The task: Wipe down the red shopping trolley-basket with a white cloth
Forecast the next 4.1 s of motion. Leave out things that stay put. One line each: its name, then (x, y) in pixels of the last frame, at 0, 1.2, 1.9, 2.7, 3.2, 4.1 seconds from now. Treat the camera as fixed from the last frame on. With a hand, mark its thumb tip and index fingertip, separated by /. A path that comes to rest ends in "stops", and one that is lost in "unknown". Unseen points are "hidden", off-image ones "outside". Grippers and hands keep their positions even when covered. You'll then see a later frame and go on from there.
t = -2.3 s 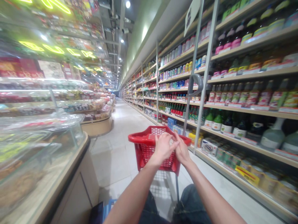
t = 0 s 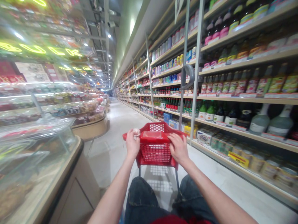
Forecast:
white cloth: (136, 133) (148, 132) (144, 130) (159, 138) (152, 134) (156, 133)
left hand: (135, 136)/(137, 134) (147, 135)/(149, 129) (143, 131)/(144, 128) (173, 137)/(174, 132) (159, 134)/(160, 129) (157, 135)/(157, 131)
right hand: (172, 143)/(167, 137) (172, 143)/(168, 136) (171, 143)/(166, 136) (177, 138)/(179, 127) (175, 138)/(175, 128) (167, 142)/(167, 131)

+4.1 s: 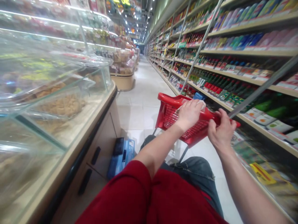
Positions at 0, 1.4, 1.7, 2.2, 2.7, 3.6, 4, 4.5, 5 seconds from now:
red shopping trolley: (187, 123) (197, 121) (200, 122) (201, 121) (203, 120) (200, 119) (200, 119) (197, 118) (196, 118)
white cloth: (200, 105) (180, 99) (190, 102) (184, 102) (187, 104) (211, 97) (237, 116) (227, 113) (219, 108)
left hand: (201, 108)/(202, 103) (180, 101)/(184, 97) (196, 107)/(200, 104) (193, 107)/(200, 103) (195, 108)/(202, 103) (194, 100)/(192, 101) (191, 108)/(189, 102) (187, 107)/(183, 102) (191, 110)/(187, 105)
right hand: (211, 120)/(218, 108) (222, 118)/(221, 112) (223, 120)/(222, 114) (223, 121)/(221, 114) (220, 121)/(219, 113) (206, 106)/(207, 94) (239, 118)/(233, 112) (231, 116)/(224, 109) (222, 112)/(218, 103)

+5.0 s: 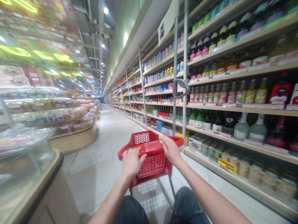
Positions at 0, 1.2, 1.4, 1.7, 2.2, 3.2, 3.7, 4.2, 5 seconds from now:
red shopping trolley: (148, 159) (143, 159) (142, 161) (141, 160) (142, 160) (147, 161) stops
white cloth: (161, 141) (159, 141) (157, 147) (166, 142) (158, 149) (168, 156) (173, 155) (169, 157) (181, 139)
left hand: (143, 153)/(140, 148) (154, 161)/(151, 153) (160, 160)/(155, 151) (158, 164)/(149, 150) (155, 167)/(151, 151) (175, 163)/(173, 158) (169, 157)/(168, 155) (166, 151)/(179, 156) (156, 167)/(154, 152)
right hand: (164, 143)/(159, 138) (164, 141)/(160, 138) (163, 149)/(158, 145) (170, 145)/(166, 141) (164, 155)/(158, 150) (171, 159)/(168, 153) (177, 155)/(176, 148) (167, 165)/(167, 152) (185, 145)/(178, 137)

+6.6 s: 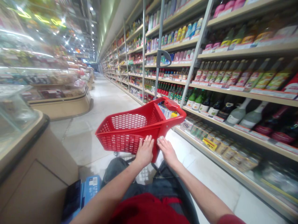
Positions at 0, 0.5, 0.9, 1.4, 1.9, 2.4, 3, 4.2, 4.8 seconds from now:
white cloth: (160, 139) (159, 137) (170, 122) (179, 117) (181, 116) (159, 124) (148, 139) (120, 135) (99, 138)
left hand: (151, 151)/(153, 140) (149, 152)/(152, 140) (150, 151)/(153, 139) (149, 150)/(152, 137) (150, 149)/(152, 138) (148, 147)/(150, 135) (139, 150)/(141, 138) (117, 154)/(118, 141) (103, 158)/(101, 145)
right hand: (164, 146)/(157, 141) (161, 146)/(154, 141) (167, 134)/(162, 126) (179, 125)/(178, 115) (181, 122)/(181, 112) (164, 128)/(159, 122) (151, 143)/(145, 138) (123, 144)/(117, 138) (101, 146)/(96, 142)

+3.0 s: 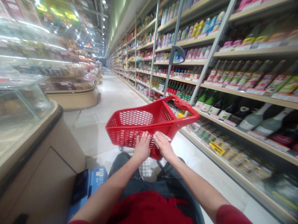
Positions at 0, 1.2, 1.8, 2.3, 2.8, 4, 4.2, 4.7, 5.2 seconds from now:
white cloth: (157, 137) (130, 131) (108, 131) (110, 138) (114, 136) (130, 130) (151, 125) (158, 125) (162, 124)
left hand: (148, 147)/(150, 135) (125, 148)/(126, 136) (111, 151)/(110, 138) (111, 145)/(110, 141) (116, 141)/(115, 141) (124, 138)/(125, 127) (125, 138)/(124, 127) (140, 139)/(141, 127) (149, 137)/(149, 126)
right hand: (159, 141)/(154, 135) (132, 139)/(127, 133) (110, 139)/(106, 135) (114, 141)/(108, 136) (118, 143)/(111, 136) (133, 129)/(130, 125) (154, 126)/(149, 121) (163, 127)/(157, 121) (167, 128)/(162, 120)

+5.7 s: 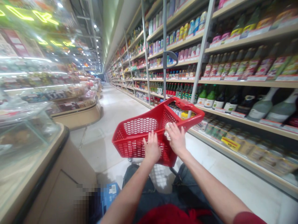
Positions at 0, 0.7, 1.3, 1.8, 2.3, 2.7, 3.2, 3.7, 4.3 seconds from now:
white cloth: (167, 132) (179, 129) (166, 136) (154, 139) (142, 140) (134, 146) (122, 149) (120, 152) (128, 147)
left hand: (157, 147)/(156, 134) (158, 152)/(158, 138) (157, 153)/(157, 139) (149, 154)/(148, 141) (139, 156)/(137, 144) (133, 158)/(130, 146) (122, 162)/(120, 150) (119, 164)/(115, 151) (125, 160)/(122, 147)
right hand: (173, 135)/(167, 128) (179, 134)/(175, 126) (168, 141)/(163, 134) (157, 142)/(151, 136) (145, 144)/(139, 138) (136, 152)/(131, 148) (124, 155)/(119, 150) (122, 157)/(117, 154) (130, 152)/(125, 147)

